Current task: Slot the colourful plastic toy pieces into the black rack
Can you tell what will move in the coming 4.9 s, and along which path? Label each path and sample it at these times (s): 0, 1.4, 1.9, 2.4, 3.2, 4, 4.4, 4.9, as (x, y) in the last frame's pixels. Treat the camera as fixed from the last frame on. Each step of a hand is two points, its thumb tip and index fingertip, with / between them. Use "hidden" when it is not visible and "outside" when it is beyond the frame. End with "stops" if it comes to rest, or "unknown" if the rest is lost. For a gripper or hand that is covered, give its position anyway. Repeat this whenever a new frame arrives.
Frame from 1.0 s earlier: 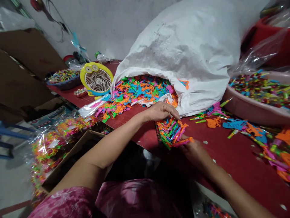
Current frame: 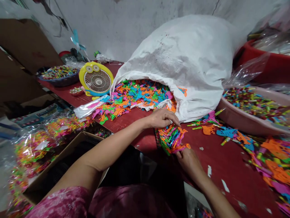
black rack filled with colourful toy pieces: (169, 134) (167, 138) (168, 139) (165, 147) (169, 138) (187, 139) (184, 138) (183, 138)
pink and orange toy pieces: (180, 148) (178, 148) (178, 148) (173, 148) hidden hidden hidden hidden
blue and orange toy pieces: hidden hidden hidden hidden hidden hidden outside (249, 139)
left hand: (166, 122)/(179, 127) (182, 137)/(184, 140) (184, 138)/(190, 139) (186, 147)/(182, 144) (179, 130)/(182, 121) (190, 124)/(182, 119) (185, 125)/(181, 118) (186, 124)/(179, 116)
right hand: (176, 149)/(176, 153) (176, 149)/(172, 149) (175, 151)/(172, 150) (175, 148)/(174, 148) (197, 164)/(193, 160) outside outside (243, 157)/(237, 151)

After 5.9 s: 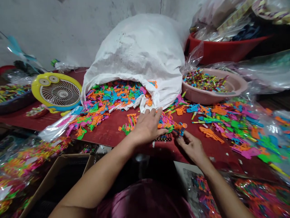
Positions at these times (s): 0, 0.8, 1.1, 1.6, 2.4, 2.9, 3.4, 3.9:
black rack filled with colourful toy pieces: (147, 127) (143, 131) (145, 130) (142, 128) (142, 131) (153, 128) (154, 125) (151, 124)
blue and orange toy pieces: (179, 129) (180, 136) (178, 133) (177, 132) (175, 129) (163, 132) (160, 133) (152, 134)
blue and green toy pieces: hidden hidden hidden hidden hidden hidden (205, 118) (199, 121)
left hand: (169, 131)/(163, 109) (170, 131)/(162, 109) (170, 133)/(162, 109) (178, 130)/(177, 128) (172, 132)/(173, 120) (152, 130)/(157, 127) (151, 120)/(153, 110) (142, 118)/(154, 112)
right hand: (178, 138)/(176, 137) (172, 140)/(181, 153) (169, 138)/(177, 148) (169, 138)/(169, 139) (189, 139)/(187, 135) (207, 135)/(205, 134) unknown

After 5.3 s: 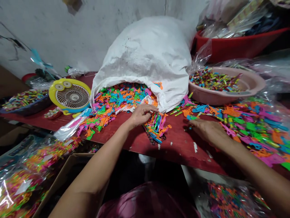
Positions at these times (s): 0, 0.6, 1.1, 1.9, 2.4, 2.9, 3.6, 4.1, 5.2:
black rack filled with colourful toy pieces: (155, 126) (158, 128) (153, 131) (144, 129) (141, 131) (143, 132) (138, 118) (139, 116) (154, 129)
blue and green toy pieces: (191, 121) (184, 127) (186, 135) (155, 137) (148, 141) (150, 142) (149, 138) hidden (150, 145)
left hand: (147, 115)/(158, 114) (171, 131)/(170, 115) (158, 133)/(162, 121) (154, 135)/(159, 123) (154, 136)/(159, 123) (152, 134)/(158, 122) (157, 141)/(156, 136) (154, 136)/(153, 137) (150, 114)/(153, 112)
right hand: (193, 127)/(189, 127) (187, 131)/(191, 129) (179, 138)/(179, 136) (156, 139)/(155, 139) (155, 140)/(156, 142) (156, 140)/(159, 144) (154, 140)/(151, 138) (149, 140)/(150, 134) (192, 113)/(194, 115)

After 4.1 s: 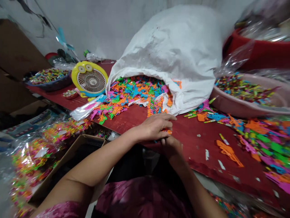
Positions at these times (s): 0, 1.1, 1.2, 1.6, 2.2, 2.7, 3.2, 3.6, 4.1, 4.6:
black rack filled with colourful toy pieces: (157, 111) (168, 128) (165, 129) (162, 128) (160, 126) (160, 124) (161, 116) (168, 118) (159, 123) (157, 122)
blue toy pieces: hidden (213, 115) (213, 115) (218, 116) (207, 128) (197, 131) (196, 134) (186, 130) (189, 131) (187, 130)
left hand: (171, 134)/(169, 136) (169, 112)/(171, 111) (165, 113)/(168, 112) (157, 121)/(163, 114) (150, 148)/(160, 123) (161, 138)/(158, 126) (181, 122)/(164, 118) (174, 125)/(169, 113) (183, 127)/(166, 123) (180, 126)/(165, 122)
right hand: (159, 137)/(160, 132) (209, 119)/(211, 122) (210, 121)/(211, 123) (211, 123)/(213, 125) (198, 136)/(201, 137) (191, 141)/(193, 140) (185, 139)/(189, 140) (178, 136)/(181, 135) (180, 135)/(183, 135) (180, 135)/(184, 135)

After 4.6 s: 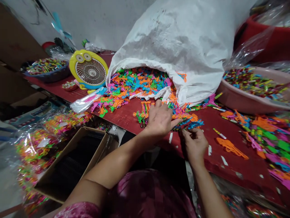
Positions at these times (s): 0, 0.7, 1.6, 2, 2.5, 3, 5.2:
black rack filled with colourful toy pieces: (159, 116) (161, 115) (158, 114) (162, 117) (163, 113) (164, 109) (152, 105)
blue toy pieces: (191, 125) (188, 122) (193, 121) (191, 120) (183, 122) (178, 120) (147, 121)
left hand: (184, 121)/(169, 116) (184, 121)/(171, 114) (193, 119)/(190, 120) (166, 146)/(172, 144) (152, 125)/(150, 121) (169, 131)/(161, 122) (146, 124)/(146, 123)
right hand: (183, 129)/(187, 130) (182, 129)/(182, 130) (181, 130)/(181, 133) (254, 136)/(251, 135) (241, 127)/(241, 125) (232, 125)/(231, 126) (209, 134)/(206, 132)

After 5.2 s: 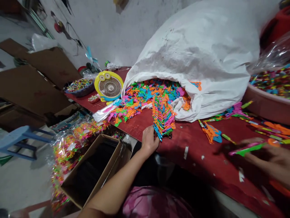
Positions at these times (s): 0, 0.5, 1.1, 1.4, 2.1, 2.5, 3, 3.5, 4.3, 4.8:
black rack filled with colourful toy pieces: (163, 116) (164, 118) (166, 119) (166, 118) (167, 118) (164, 119) (165, 116) (167, 115) (171, 116) (174, 118)
blue toy pieces: (158, 132) (159, 135) (164, 133) (165, 134) (163, 134) (160, 134) hidden hidden hidden hidden
green and pink toy pieces: (247, 149) (188, 142) (177, 144) (176, 141) (175, 140) (173, 140) (172, 140) hidden hidden hidden
left hand: (157, 135)/(157, 134) (157, 138)/(158, 135) (159, 138)/(160, 128) (159, 138)/(159, 127) (159, 135)/(161, 130) (155, 139)/(158, 129) (171, 139)/(167, 137) (168, 137)/(168, 139) (178, 124)/(170, 125) (175, 125)/(166, 127)
right hand: (236, 152)/(232, 150) (185, 145)/(185, 149) (172, 145)/(171, 143) (171, 144)/(171, 143) (172, 143)/(177, 148) (171, 143)/(176, 147) (173, 145)/(172, 149) unknown

